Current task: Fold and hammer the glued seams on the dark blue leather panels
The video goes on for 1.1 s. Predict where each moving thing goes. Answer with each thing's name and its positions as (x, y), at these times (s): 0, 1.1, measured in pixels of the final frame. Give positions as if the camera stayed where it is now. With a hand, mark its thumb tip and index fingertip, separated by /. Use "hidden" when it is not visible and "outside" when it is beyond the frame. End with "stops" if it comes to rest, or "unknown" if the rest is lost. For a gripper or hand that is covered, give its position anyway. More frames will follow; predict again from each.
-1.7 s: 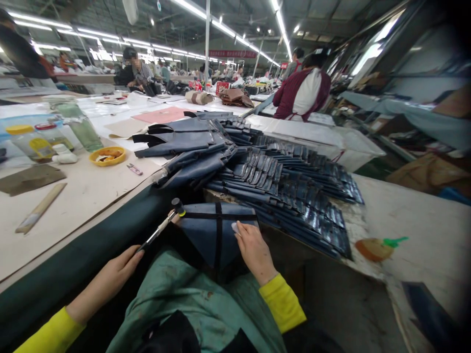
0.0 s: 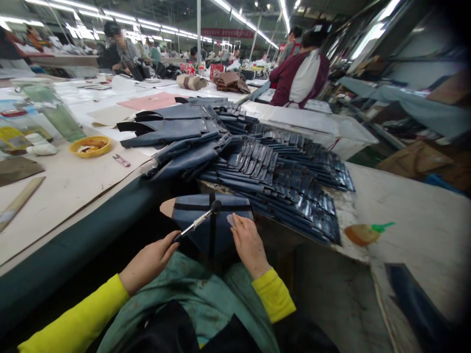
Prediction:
black-handled mallet: (188, 230) (215, 217)
left hand: (178, 242)/(182, 231) (209, 226)/(210, 218)

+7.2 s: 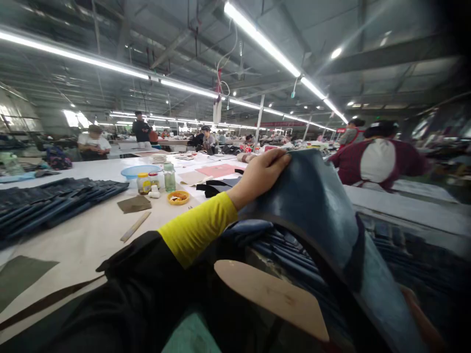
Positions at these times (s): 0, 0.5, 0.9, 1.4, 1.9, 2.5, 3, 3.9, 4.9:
dark blue leather panel: (324, 216) (283, 229) (241, 244) (243, 226) (247, 241) (250, 244) (266, 311) (267, 303) (268, 294)
small grey seam-pressing tool: hidden hidden hidden (274, 195) (268, 208) (270, 204) (325, 306) outside outside
left hand: (290, 156)/(291, 163) (207, 219)/(212, 210) (194, 253)/(195, 242) (186, 232)/(188, 222) (199, 253)/(201, 241) (202, 256)/(203, 243) (219, 276)/(220, 264) (301, 312)/(313, 301) (326, 327)/(323, 319)

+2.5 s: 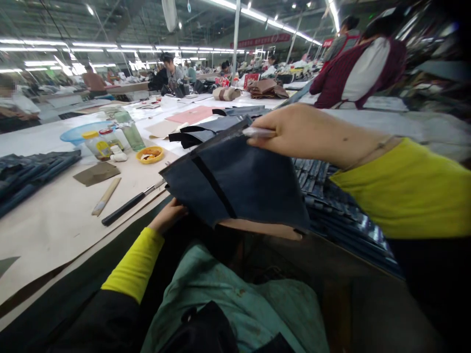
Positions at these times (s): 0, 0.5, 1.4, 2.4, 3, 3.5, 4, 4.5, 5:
dark blue leather panel: (235, 186) (253, 234) (255, 229) (255, 223) (252, 220) (246, 221) (249, 226) (251, 233) (252, 233)
small grey seam-pressing tool: (258, 132) (302, 218) (309, 248) (328, 252) (301, 224) (287, 221) (264, 217) (259, 218) (257, 217)
left hand: (188, 209)/(188, 196) (210, 220)/(210, 209) (283, 228)/(293, 217) (303, 233)/(300, 227) (293, 233)/(297, 227) (279, 231)/(286, 223) (258, 225)/(262, 217) (246, 227)/(251, 215) (250, 217)/(249, 217)
right hand: (248, 136)/(261, 141) (303, 220)/(300, 223) (304, 246)/(301, 233) (321, 249)/(321, 235) (305, 229)/(296, 222) (291, 229)/(282, 219) (266, 226)/(261, 217) (263, 224)/(258, 217) (260, 219)/(257, 220)

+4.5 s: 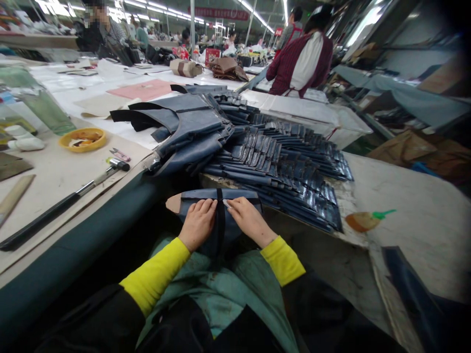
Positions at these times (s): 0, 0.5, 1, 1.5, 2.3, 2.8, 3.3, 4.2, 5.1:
dark blue leather panel: (219, 220) (219, 219) (218, 216) (218, 214) (225, 215) (222, 218) (219, 215) (210, 215) (213, 209)
small grey seam-pressing tool: (226, 203) (223, 202) (221, 203) (220, 199) (254, 199) (231, 202) (222, 203) (205, 203) (179, 200)
left hand: (213, 214)/(218, 201) (217, 203)/(216, 204) (215, 208)/(216, 208) (214, 211)/(218, 207) (220, 211)/(225, 199) (217, 214)/(224, 203) (212, 216)/(221, 204) (198, 212)/(203, 202) (179, 211)/(178, 199)
right hand: (230, 209)/(225, 202) (226, 204)/(224, 205) (223, 205)/(219, 204) (225, 203)/(219, 199) (255, 209)/(249, 200) (237, 208)/(230, 201) (229, 210)/(221, 202) (208, 208)/(203, 201) (182, 205)/(176, 200)

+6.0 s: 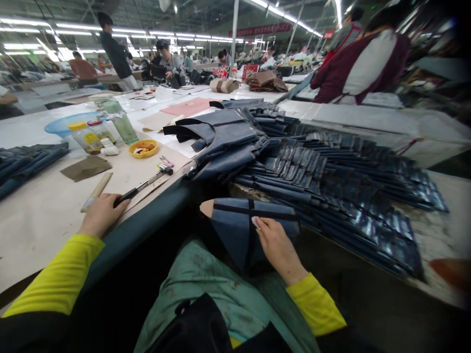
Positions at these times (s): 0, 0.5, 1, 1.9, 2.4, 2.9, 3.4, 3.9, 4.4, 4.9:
black-handled mallet: (134, 192) (171, 217) (193, 216) (220, 226) (235, 233) (267, 222) (214, 229) (184, 211) (122, 195) (129, 191)
dark blue leather panel: (246, 227) (249, 228) (251, 226) (253, 226) (255, 224) (255, 219) (252, 225) stops
small grey seam-pressing tool: (255, 222) (264, 228) (264, 227) (266, 228) (267, 229) (267, 231) (265, 229) (269, 232) (302, 222) (305, 221)
left hand: (129, 198)/(122, 197) (165, 228)/(162, 238) (186, 239)/(186, 242) (214, 242)/(212, 246) (231, 241)/(226, 247) (259, 233)/(251, 238) (207, 245)/(203, 251) (177, 225)/(175, 222) (127, 201)/(125, 193) (173, 162)/(175, 165)
right hand: (258, 229)/(253, 218) (267, 237)/(261, 225) (270, 240)/(264, 225) (271, 240)/(266, 226) (272, 241)/(266, 226) (274, 241)/(266, 226) (273, 241)/(265, 226) (272, 242)/(267, 226) (298, 223)/(297, 221) (297, 221)/(296, 229)

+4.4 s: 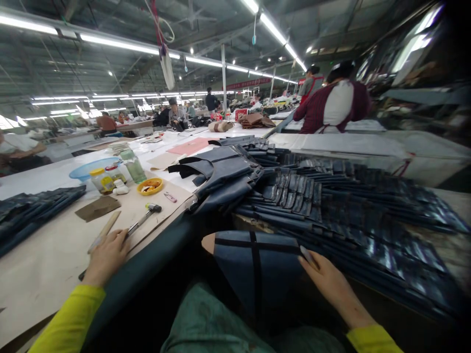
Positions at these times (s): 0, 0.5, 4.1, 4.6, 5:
dark blue leather panel: (254, 265) (254, 261) (206, 189) (215, 194) (214, 203)
dark blue leather panel: (221, 164) (221, 164) (221, 164) (221, 164) (232, 158)
small grey seam-pressing tool: (307, 256) (308, 255) hidden hidden (328, 244)
left hand: (131, 239)/(130, 231) (175, 198)/(177, 201) (175, 195)/(183, 187) (210, 208)/(222, 199) (221, 148)/(219, 148)
right hand: (302, 257)/(302, 255) (299, 254)/(302, 264) unknown

